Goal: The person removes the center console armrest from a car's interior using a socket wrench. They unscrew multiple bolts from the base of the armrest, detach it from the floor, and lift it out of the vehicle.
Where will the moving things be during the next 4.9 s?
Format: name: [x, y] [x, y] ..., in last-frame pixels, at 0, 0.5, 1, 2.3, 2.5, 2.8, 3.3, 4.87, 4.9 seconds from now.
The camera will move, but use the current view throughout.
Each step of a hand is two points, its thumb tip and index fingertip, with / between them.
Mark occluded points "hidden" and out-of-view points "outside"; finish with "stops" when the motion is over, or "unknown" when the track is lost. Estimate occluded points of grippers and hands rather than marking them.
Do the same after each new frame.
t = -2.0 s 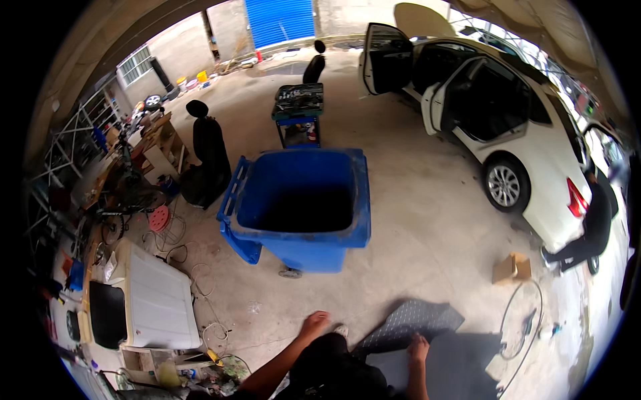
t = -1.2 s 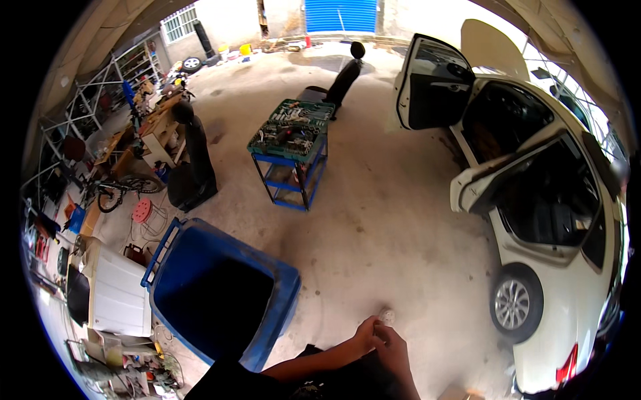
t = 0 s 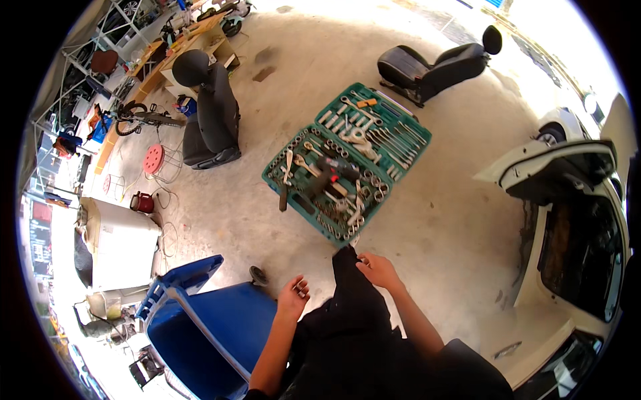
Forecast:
chrome ratchet wrench: [316, 152] [316, 152] [316, 152] [321, 160] [317, 156] [326, 158] [422, 233] [602, 258] [604, 259]
small metal socket bit: [299, 290] [277, 234] [272, 223] [259, 217] [257, 213] [283, 195] [383, 227] [597, 255] [598, 256]
left hand: [294, 280]/[300, 278] [272, 224]/[278, 222] [269, 215]/[276, 213] [255, 212]/[260, 212] [254, 207]/[259, 208] [280, 190]/[283, 193] [385, 214]/[388, 223] [597, 255]/[596, 255] [599, 256]/[598, 256]
right hand: [361, 266]/[362, 259] [331, 250]/[327, 245] [338, 189]/[341, 184] [333, 172]/[337, 174] [328, 169]/[334, 171] [324, 188]/[329, 189] [419, 237]/[412, 229] [598, 259]/[599, 256] [600, 260]/[601, 257]

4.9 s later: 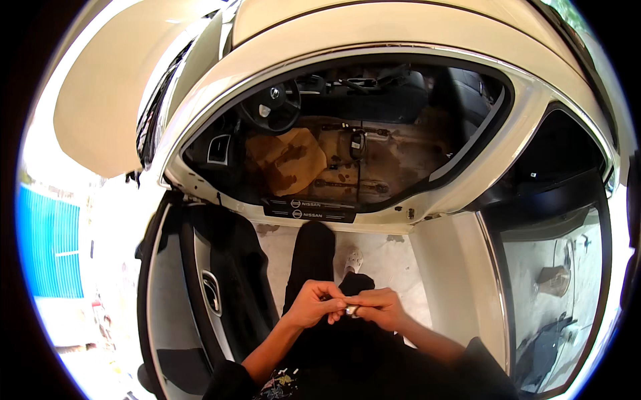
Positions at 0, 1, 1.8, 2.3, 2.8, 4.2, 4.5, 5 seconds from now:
chrome ratchet wrench: [353, 311] [368, 197] [354, 192] [378, 182] [386, 134] [379, 135] [392, 130] [395, 122]
small metal socket bit: [344, 309] [368, 194] [357, 177] [376, 166] [384, 135] [378, 131] [398, 127] [399, 119]
left hand: [342, 302]/[341, 304] [368, 190]/[367, 192] [355, 173]/[351, 176] [371, 164]/[370, 165] [383, 132]/[378, 138] [372, 126]/[371, 130] [341, 129]/[342, 134] [314, 133]/[315, 136]
right hand: [356, 312]/[345, 298] [368, 199]/[371, 191] [354, 184]/[358, 184] [383, 176]/[379, 177] [401, 130]/[389, 135] [381, 131]/[379, 134] [397, 127]/[397, 130] [400, 120]/[399, 121]

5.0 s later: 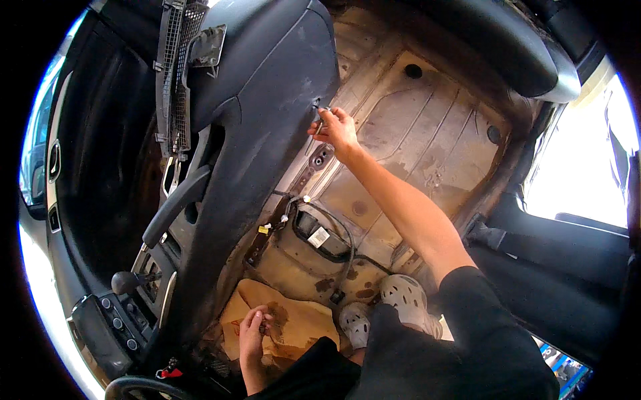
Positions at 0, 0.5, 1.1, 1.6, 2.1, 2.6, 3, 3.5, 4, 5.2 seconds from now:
chrome ratchet wrench: [320, 124] [319, 121] [320, 118] [320, 118] [330, 108] stops
right hand: [320, 108]/[321, 111] [318, 108]/[321, 109] [319, 107]/[321, 108] [319, 105]/[318, 110] [321, 113]/[325, 102] [334, 113]/[325, 102] [335, 113]/[326, 100] [335, 113]/[327, 101] [330, 113]/[326, 99] [324, 113]/[336, 108]

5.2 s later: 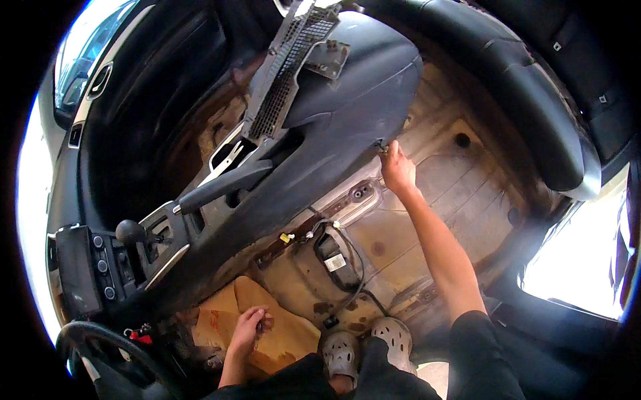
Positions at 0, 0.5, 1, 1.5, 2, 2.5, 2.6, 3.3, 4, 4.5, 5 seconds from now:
chrome ratchet wrench: [386, 154] [384, 154] [394, 151] [396, 146] [393, 148] [391, 147] [388, 152] [378, 165] [389, 150] [387, 158] [382, 171]
right hand: [379, 153]/[390, 153] [377, 154]/[387, 154] [387, 153]/[393, 152] [392, 147]/[397, 140] [391, 153]/[398, 142] [391, 156]/[395, 147] [384, 153]/[390, 152] [385, 145]/[382, 151] [384, 148]/[390, 148] [386, 160]/[393, 154] [380, 139]/[374, 148]

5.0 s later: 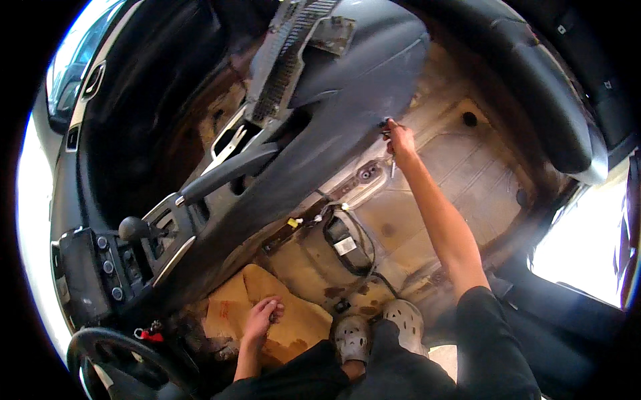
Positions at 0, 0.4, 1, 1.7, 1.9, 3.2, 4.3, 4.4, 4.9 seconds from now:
chrome ratchet wrench: [393, 152] [396, 148] [394, 146] [392, 147] [390, 146] [394, 124] [396, 115] [395, 114] [397, 122]
left hand: [274, 302]/[280, 299] [277, 299]/[285, 298] [276, 302]/[284, 299] [271, 300]/[278, 298] [274, 300]/[280, 299] [278, 293]/[286, 291] [292, 312]/[300, 308] [290, 314]/[298, 310] [287, 312]/[292, 315]
right hand: [389, 119]/[383, 128] [394, 122]/[392, 125] [392, 123]/[390, 126] [393, 121]/[390, 127] [395, 121]/[391, 127] [383, 126]/[399, 121] [391, 123]/[402, 113] stops

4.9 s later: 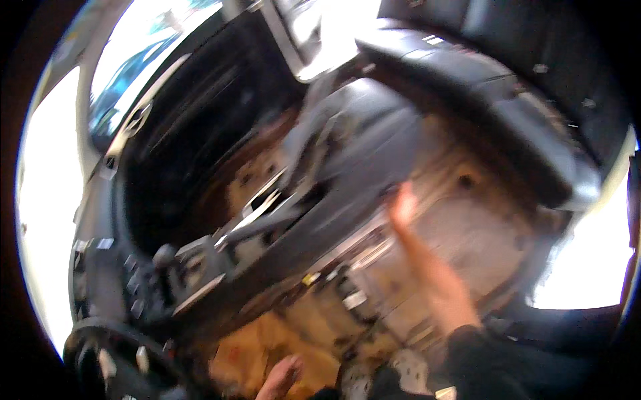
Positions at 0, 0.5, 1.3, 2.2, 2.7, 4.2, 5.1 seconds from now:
chrome ratchet wrench: [394, 192] [367, 240] hidden [492, 144] hidden [373, 95] [340, 149]
black plastic mesh grille panel: [312, 135] [312, 135] [322, 129] [470, 94] hidden hidden hidden
left hand: [294, 357]/[299, 361] [292, 352]/[303, 353] [291, 326]/[292, 345] [306, 340]/[304, 356] [387, 322]/[351, 336] [316, 139]/[312, 141] [320, 139]/[314, 140]
right hand: [393, 193]/[399, 184] [363, 239]/[363, 234] [330, 116]/[364, 101] [498, 93]/[491, 96] [472, 129]/[472, 134] [337, 119]/[330, 115] [340, 147]/[351, 149]

